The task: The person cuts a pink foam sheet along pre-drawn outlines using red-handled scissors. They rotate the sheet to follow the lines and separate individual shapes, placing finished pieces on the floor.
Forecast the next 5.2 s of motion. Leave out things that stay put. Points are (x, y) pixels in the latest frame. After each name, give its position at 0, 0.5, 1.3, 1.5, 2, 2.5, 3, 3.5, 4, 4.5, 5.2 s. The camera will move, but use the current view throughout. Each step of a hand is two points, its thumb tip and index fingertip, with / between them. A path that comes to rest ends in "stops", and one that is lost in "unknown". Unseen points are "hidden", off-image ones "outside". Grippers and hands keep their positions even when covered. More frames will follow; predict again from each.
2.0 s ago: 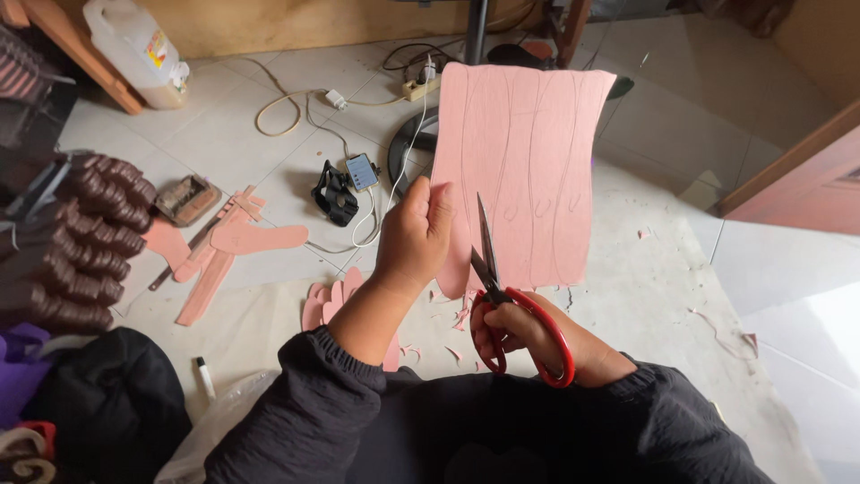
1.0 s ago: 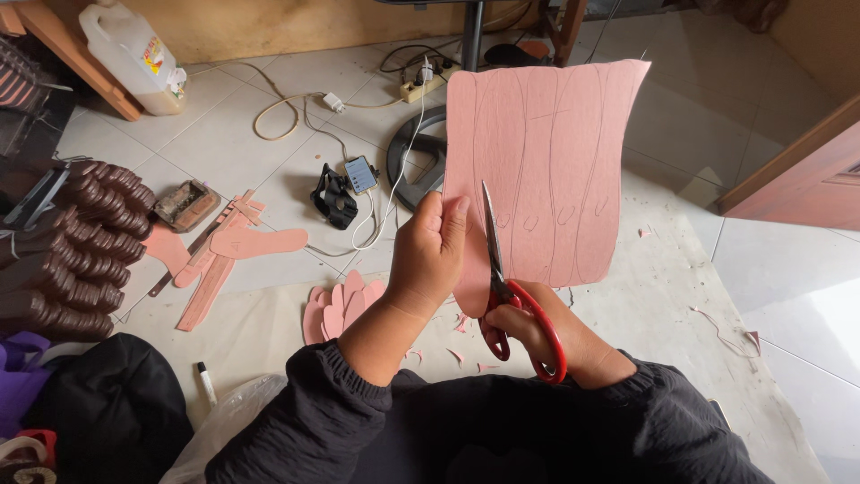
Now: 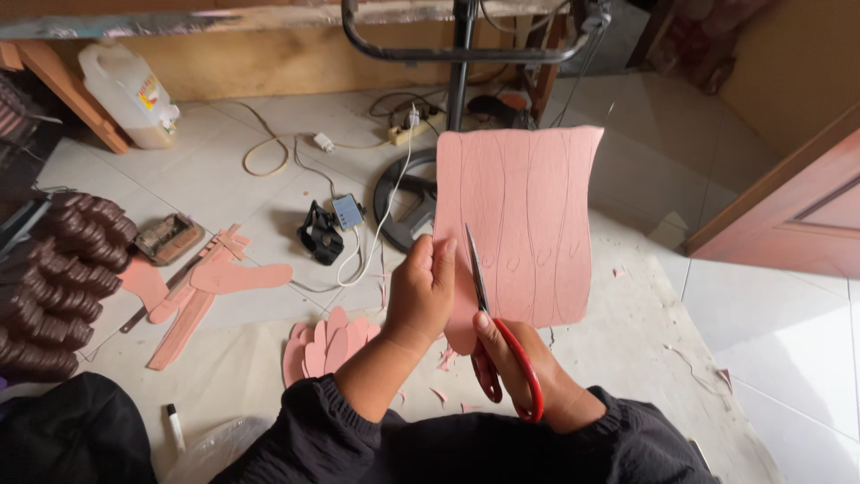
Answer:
pink foam sheet with outlines: (517, 229) (516, 231) (527, 246) (524, 246) (518, 249) (519, 245) (524, 237) (534, 234) (532, 229) (520, 238) (520, 241)
left hand: (452, 243)/(446, 255) (451, 242)/(448, 257) (464, 256)/(458, 275) (463, 254)/(456, 273) (460, 254)/(458, 269) (457, 251)/(456, 272) (457, 254)/(457, 279) (464, 256)/(463, 284) (463, 257)/(469, 277) (447, 240)/(448, 252) (452, 250)/(454, 268)
right hand: (481, 310)/(487, 372) (477, 311)/(491, 370) (482, 312)/(486, 369) (484, 306)/(491, 372) (483, 305)/(494, 380) (482, 315)/(495, 368) (484, 336)/(484, 356) (493, 331)/(490, 356) (505, 329)/(498, 351) (486, 337)/(480, 344) (481, 354)/(484, 358)

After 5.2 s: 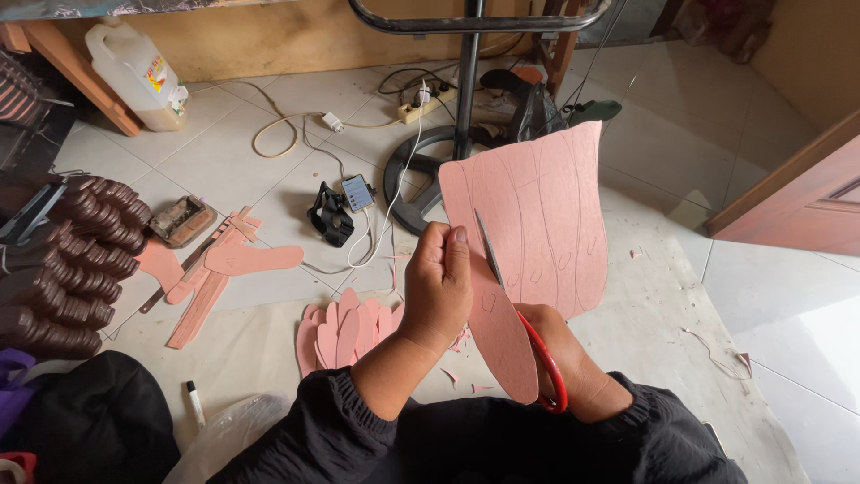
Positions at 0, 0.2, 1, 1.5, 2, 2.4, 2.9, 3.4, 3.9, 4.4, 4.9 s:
red-handled scissors: (513, 304) (511, 301) (508, 285) (497, 265) (491, 272) (497, 274) (492, 274) (488, 268) (502, 272) (496, 260) (487, 268)
pink foam sheet with outlines: (533, 222) (531, 225) (534, 228) (531, 231) (530, 231) (533, 234) (529, 237) (526, 238) (542, 237) (538, 236) (534, 233)
right hand: (492, 337)/(495, 341) (491, 337)/(491, 343) (498, 325)/(491, 334) (495, 323)/(485, 331) (491, 333)/(486, 329) (491, 334)/(485, 334) (486, 331)/(481, 332) (487, 329)/(481, 336) (491, 332)/(488, 335) (493, 333)/(494, 332) (486, 332)/(485, 324)

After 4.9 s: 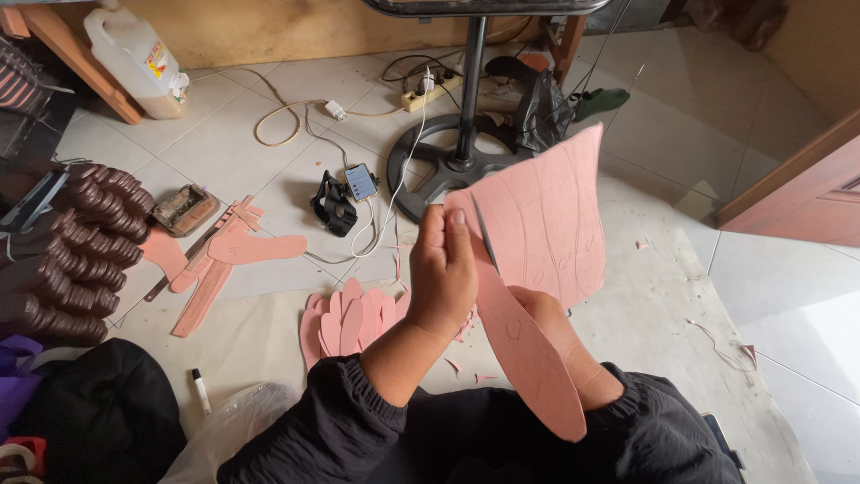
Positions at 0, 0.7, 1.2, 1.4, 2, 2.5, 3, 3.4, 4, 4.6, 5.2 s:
red-handled scissors: (492, 258) (503, 259) (517, 280) (519, 284) (520, 285) (526, 284) (525, 283) (532, 285) (527, 282) (530, 285) (548, 272)
pink foam sheet with outlines: (542, 223) (553, 229) (567, 239) (576, 237) (572, 237) (596, 254) (597, 250) (596, 254) (593, 253) (590, 251) (478, 320)
left hand: (460, 215)/(467, 226) (475, 224)/(481, 237) (488, 233)/(491, 247) (491, 236)/(493, 255) (488, 233)/(490, 255) (503, 243)/(507, 260) (500, 240)/(504, 261) (510, 250)/(517, 263) (504, 252)/(511, 248) (499, 252)/(508, 251) (489, 247)/(500, 243)
right hand: (490, 322)/(490, 315) (497, 318)/(498, 324) (497, 318)/(499, 321) (502, 316)/(504, 319) (505, 312)/(506, 319) (511, 300)/(514, 307) (518, 296)/(519, 311) (521, 295)/(520, 309) (520, 301)/(520, 316) (520, 305)/(521, 319) (532, 284)/(534, 309)

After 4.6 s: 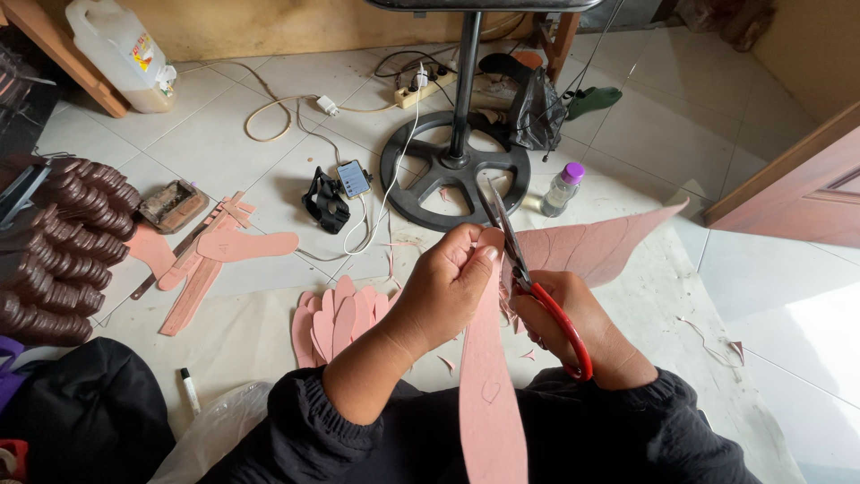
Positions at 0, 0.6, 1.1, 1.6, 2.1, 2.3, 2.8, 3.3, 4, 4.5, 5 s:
red-handled scissors: (524, 282) (542, 269) (583, 233) (607, 209) (522, 247) (510, 254) (534, 251) (517, 282) (528, 306) stops
pink foam sheet with outlines: (583, 249) (470, 321) stops
pink foam insole cutout: (488, 370) (476, 363) (492, 237) (527, 259) (451, 181) (438, 174) (433, 174) (466, 197) (457, 230) stops
left hand: (493, 250)/(502, 248) (483, 244)/(494, 240) (412, 200)/(417, 197) (498, 281)/(503, 284) (460, 214)/(461, 212) (450, 201)/(452, 202) (447, 212)/(448, 211) (478, 238)/(477, 228) (481, 269)/(483, 249) stops
right hand: (514, 303)/(515, 317) (526, 282)/(528, 306) (552, 258)/(546, 252) (566, 217)/(557, 221) (504, 275)/(510, 279) (497, 283)/(496, 281) (510, 279)/(511, 285) (496, 313)/(502, 299) (500, 335)/(512, 333) (529, 349)/(534, 346) (522, 345)/(531, 343)

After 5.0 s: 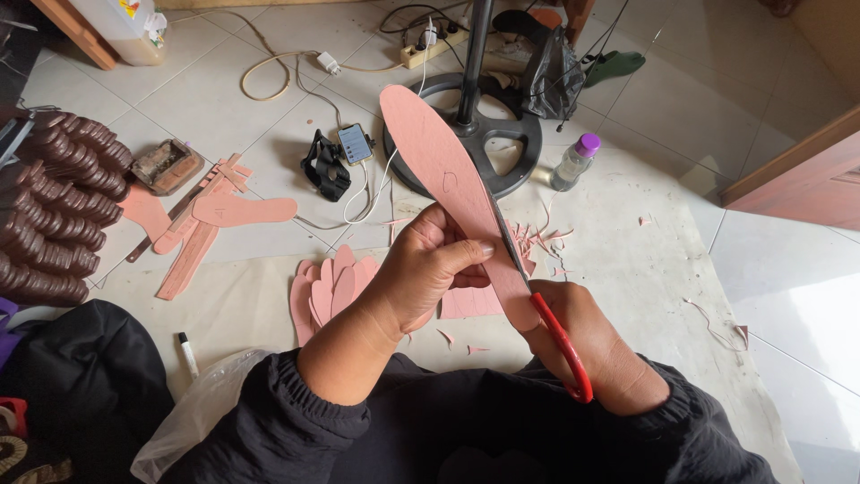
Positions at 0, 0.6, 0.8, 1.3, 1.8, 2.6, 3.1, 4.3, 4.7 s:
pink foam insole cutout: (464, 204) (462, 209) (456, 201) (448, 199) (463, 212) (460, 212) (459, 212) (469, 233) (469, 232)
left hand: (485, 245)/(488, 225) (483, 235)/(494, 233) (480, 229)/(487, 221) (468, 225)/(477, 214) (487, 243)/(498, 232) (485, 242)/(496, 234) (484, 242)/(493, 232) (477, 239)/(487, 232) (477, 235)/(486, 232)
right hand: (525, 323)/(535, 322) (517, 341)/(519, 339) (514, 328)/(502, 283) (515, 323)/(516, 322) (525, 317)/(526, 320) (520, 312)/(532, 325) (519, 311)/(534, 321) (536, 331)/(545, 328) (522, 314)/(543, 325)

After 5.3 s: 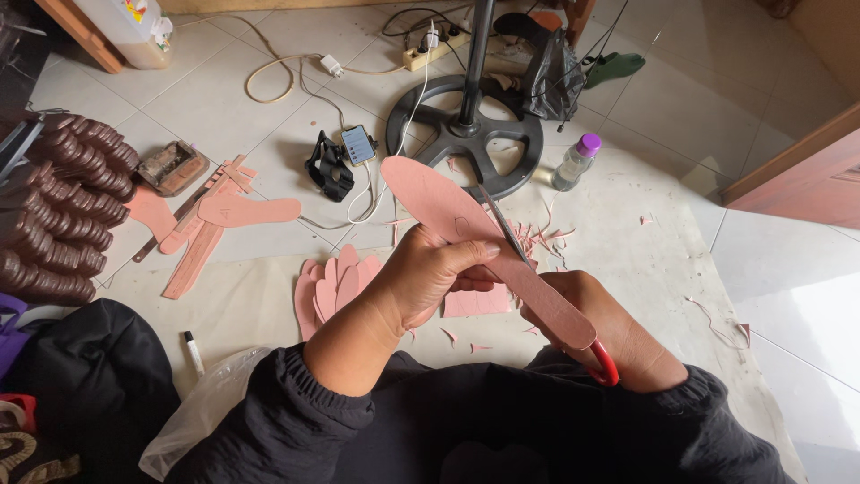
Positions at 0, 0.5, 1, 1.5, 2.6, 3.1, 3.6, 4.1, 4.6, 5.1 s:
red-handled scissors: (528, 265) (526, 263) (528, 263) (526, 265) (535, 261) (615, 277) (657, 274) (635, 256) (682, 313) (696, 333)
pink foam sheet with outlines: (476, 298) (476, 298) (476, 298) (476, 298) (476, 298) (476, 298) (476, 298) (472, 256) stops
pink foam insole cutout: (484, 243) (483, 241) (492, 252) (497, 258) (454, 215) (274, 238) hidden hidden hidden hidden
left hand: (489, 245)/(503, 238) (489, 243)/(500, 239) (498, 250)/(510, 244) (501, 260)/(511, 254) (448, 186)/(471, 202) (295, 225)/(273, 227) (369, 197)/(363, 194) (475, 284)/(438, 278) (474, 312)/(439, 307) (465, 310)/(451, 310)
right hand: (530, 320)/(546, 322) (522, 309)/(540, 317) (528, 312)/(534, 314) (519, 310)/(528, 317) (496, 285)/(509, 283) (574, 312)/(597, 315) (603, 291)/(615, 309) (594, 273)/(600, 280) (617, 315)/(632, 331) (637, 336)/(652, 344)

